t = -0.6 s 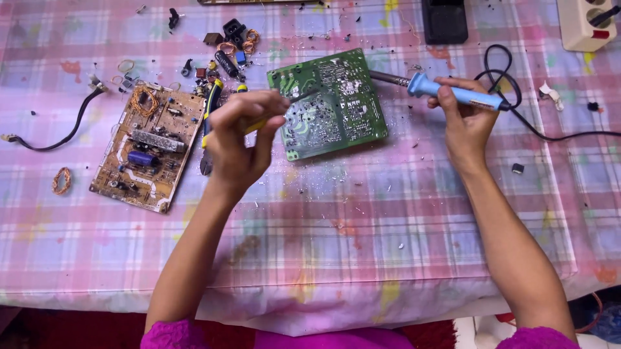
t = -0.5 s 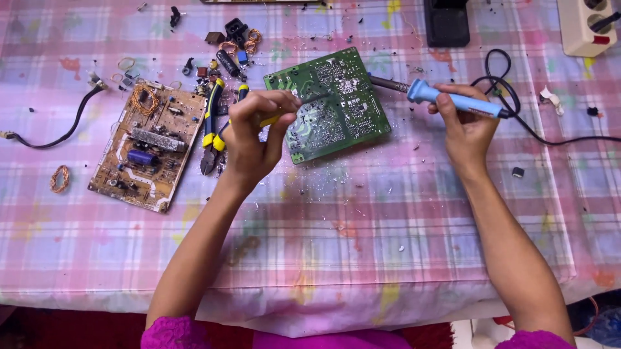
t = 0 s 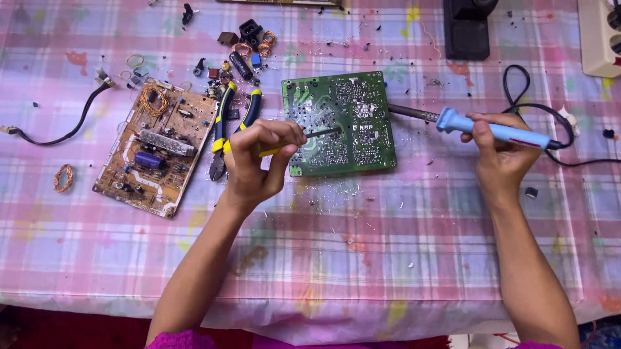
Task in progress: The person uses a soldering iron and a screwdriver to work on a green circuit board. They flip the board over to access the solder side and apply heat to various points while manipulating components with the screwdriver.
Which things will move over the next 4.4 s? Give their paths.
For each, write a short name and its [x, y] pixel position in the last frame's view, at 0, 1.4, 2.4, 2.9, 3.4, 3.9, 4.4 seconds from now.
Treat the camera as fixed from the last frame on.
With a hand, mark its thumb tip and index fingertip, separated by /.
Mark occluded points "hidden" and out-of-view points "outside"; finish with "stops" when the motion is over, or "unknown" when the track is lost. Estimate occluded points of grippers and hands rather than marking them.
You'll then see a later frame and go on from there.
blue soldering iron: [466, 125] [452, 123] [447, 126] [445, 125] [452, 121] [456, 123] [557, 19]
yellow-handled screwdriver: [285, 143] [302, 145] [300, 147] [301, 146] [301, 147] [300, 147] [297, 152]
left hand: [291, 145]/[270, 143] [304, 154]/[284, 154] [306, 156]/[286, 155] [306, 155]/[288, 156] stops
right hand: [482, 119]/[478, 120] [460, 125]/[463, 118] [454, 127]/[458, 121] [454, 126]/[459, 120] [460, 123]/[464, 116] [469, 120]/[469, 120] [568, 11]/[564, 13]

